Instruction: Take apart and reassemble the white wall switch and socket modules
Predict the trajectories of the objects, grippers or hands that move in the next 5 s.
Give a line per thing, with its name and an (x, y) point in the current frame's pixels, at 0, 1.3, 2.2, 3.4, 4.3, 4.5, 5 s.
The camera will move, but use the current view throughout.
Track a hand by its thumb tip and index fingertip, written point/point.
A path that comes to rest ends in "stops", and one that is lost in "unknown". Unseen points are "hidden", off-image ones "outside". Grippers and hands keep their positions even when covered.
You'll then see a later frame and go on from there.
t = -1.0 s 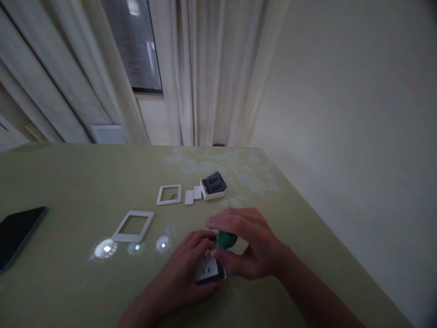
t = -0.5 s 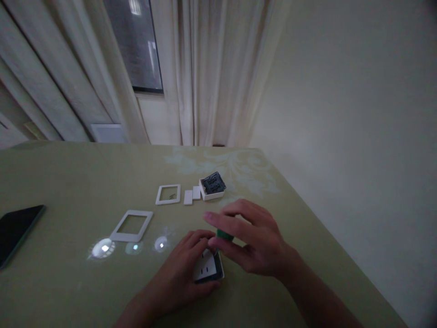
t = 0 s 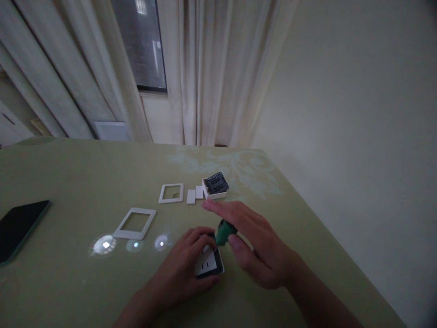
green-handled screwdriver: (223, 234) (223, 228) (225, 226) (224, 222) (219, 229) (221, 225) (227, 226)
left hand: (212, 273)/(219, 246) (210, 265)/(216, 239) (212, 266)/(217, 241) (210, 265)/(216, 240) (211, 265)/(214, 234) stops
right hand: (224, 245)/(209, 212) (217, 230)/(209, 208) (223, 230)/(212, 202) (219, 227)/(211, 196) (227, 226)/(208, 207) (222, 227)/(211, 201) (216, 232)/(209, 203)

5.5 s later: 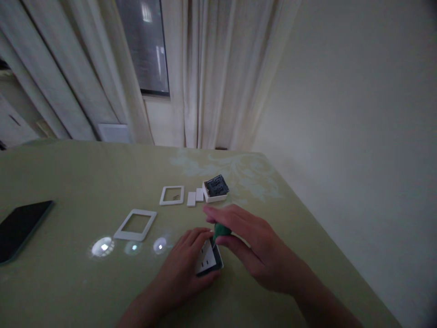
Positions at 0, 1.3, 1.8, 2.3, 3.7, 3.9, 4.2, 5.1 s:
green-handled screwdriver: (220, 231) (226, 217) (228, 222) (227, 220) (256, 209) (251, 211) (249, 213) (245, 219)
white socket module: (208, 257) (208, 256) (209, 257) (209, 256) (210, 267) stops
white socket cover frame: (136, 225) (136, 225) (136, 225) (136, 225) (136, 225) (142, 221) (176, 232) (170, 277)
left hand: (211, 268)/(217, 238) (213, 270)/(216, 237) (213, 270)/(217, 237) (213, 268)/(218, 236) (184, 229)/(181, 209) (155, 219)/(141, 208) (175, 239)/(175, 214) (194, 231)/(197, 222)
right hand: (217, 237)/(203, 208) (225, 217)/(218, 195) (220, 230)/(219, 206) (221, 226)/(222, 209) (257, 213)/(259, 212) (254, 215)/(255, 214) (251, 215)/(252, 216) (238, 229)/(238, 218)

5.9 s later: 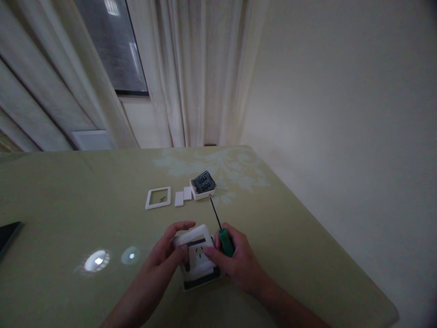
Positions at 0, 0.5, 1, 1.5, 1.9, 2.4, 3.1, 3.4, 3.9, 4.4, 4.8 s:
green-handled screwdriver: (223, 235) (217, 238) (217, 241) (220, 232) (223, 229) (223, 227) (220, 232) (221, 229) (224, 226) (218, 233) (215, 234)
white socket cover frame: (196, 251) (202, 260) (201, 262) (200, 262) (197, 264) (196, 263) (190, 267) (189, 259) (194, 242) (195, 257) (198, 265)
left hand: (187, 241)/(189, 225) (192, 241)/(196, 239) (192, 243)/(197, 240) (192, 242)/(197, 238) (190, 243)/(195, 239) (193, 244)/(197, 238) (193, 243)/(197, 239) (189, 236)/(196, 231) (184, 233)/(188, 222) (191, 237)/(192, 236) (196, 244)/(197, 244)
right hand: (204, 251)/(217, 247) (208, 257)/(220, 250) (210, 266)/(220, 252) (211, 245)/(224, 244) (213, 235)/(222, 242) (213, 233)/(221, 239) (210, 238)/(216, 243) (211, 238)/(214, 242) (209, 240)/(213, 240) stops

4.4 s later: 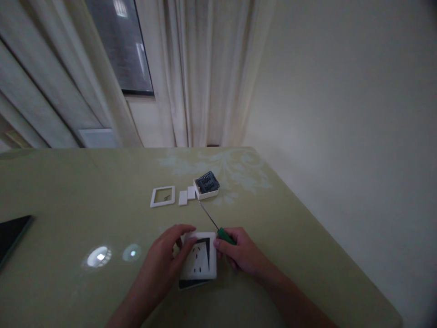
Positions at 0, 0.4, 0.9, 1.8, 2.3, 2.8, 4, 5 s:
green-handled screwdriver: (221, 233) (218, 234) (219, 234) (279, 200) (260, 204) (235, 216) (234, 222) (236, 218)
white socket module: (197, 262) (197, 262) (198, 263) (262, 206) (258, 208) stops
white socket cover frame: (198, 256) (201, 265) (198, 263) (261, 204) (259, 207) stops
black switch module in white box: (206, 184) (206, 184) (206, 184) (206, 184) (210, 185) (215, 238) (219, 244) (218, 250)
left hand: (195, 236)/(195, 236) (199, 244)/(200, 243) (204, 251)/(205, 239) (264, 213)/(262, 196) (215, 193)/(203, 174) (211, 244)/(204, 225) (216, 269)/(211, 232) (215, 270)/(208, 233)
right hand: (212, 241)/(219, 250) (210, 241)/(222, 250) (210, 244)/(216, 245) (272, 196)/(270, 204) (253, 202)/(249, 211) (225, 218)/(228, 224) (223, 228)/(223, 220) (227, 222)/(225, 222)

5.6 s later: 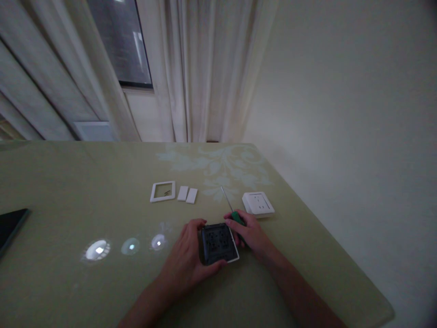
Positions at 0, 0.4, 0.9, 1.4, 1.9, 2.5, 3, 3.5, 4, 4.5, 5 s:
green-handled screwdriver: (235, 215) (231, 218) (231, 219) (231, 220) (223, 228) (220, 229) (220, 222) (220, 223) (222, 221) (229, 219) (231, 223)
black switch module in white box: (218, 244) (220, 246) (218, 245) (219, 245) (209, 258) (206, 262) stops
small metal screw: hidden hidden hidden hidden hidden hidden hidden hidden hidden (202, 214) (215, 230)
left hand: (217, 259)/(208, 226) (218, 268)/(210, 231) (216, 262)/(212, 228) (213, 261)/(213, 228) (191, 241)/(191, 222) (161, 198)/(164, 196) (172, 193)/(169, 187) (172, 193)/(169, 187) (175, 198)/(172, 192) (200, 208)/(203, 208) (202, 233)/(204, 228)
right hand: (224, 219)/(224, 220) (222, 225)/(223, 224) (222, 226)/(223, 225) (225, 227)/(225, 225) (217, 237)/(217, 235) (214, 238)/(215, 236) (213, 229)/(216, 231) (212, 229)/(217, 232) (214, 225)/(217, 229) (217, 223)/(220, 224) (216, 229)/(220, 230)

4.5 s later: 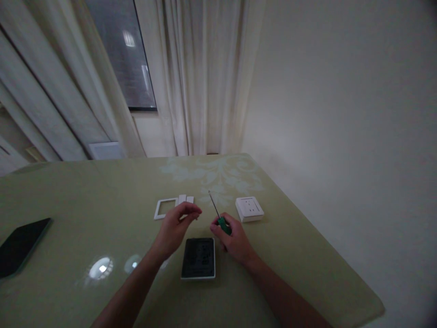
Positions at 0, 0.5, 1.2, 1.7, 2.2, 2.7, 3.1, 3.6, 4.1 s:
small metal screw: (197, 218) (208, 232) (216, 240) (215, 236) (212, 238) (212, 237) (213, 235) (212, 236) hidden
left hand: (195, 212)/(198, 212) (196, 234)/(198, 231) (197, 237)/(199, 245) (210, 289)/(214, 244) (209, 288)/(213, 244) (213, 284)/(215, 243) (212, 279)/(217, 243) (212, 278)/(217, 241) (213, 278)/(216, 251)
right hand: (210, 225)/(214, 228) (209, 231)/(214, 232) (219, 235)/(218, 233) (217, 232)/(216, 232) (215, 232)/(213, 233) stops

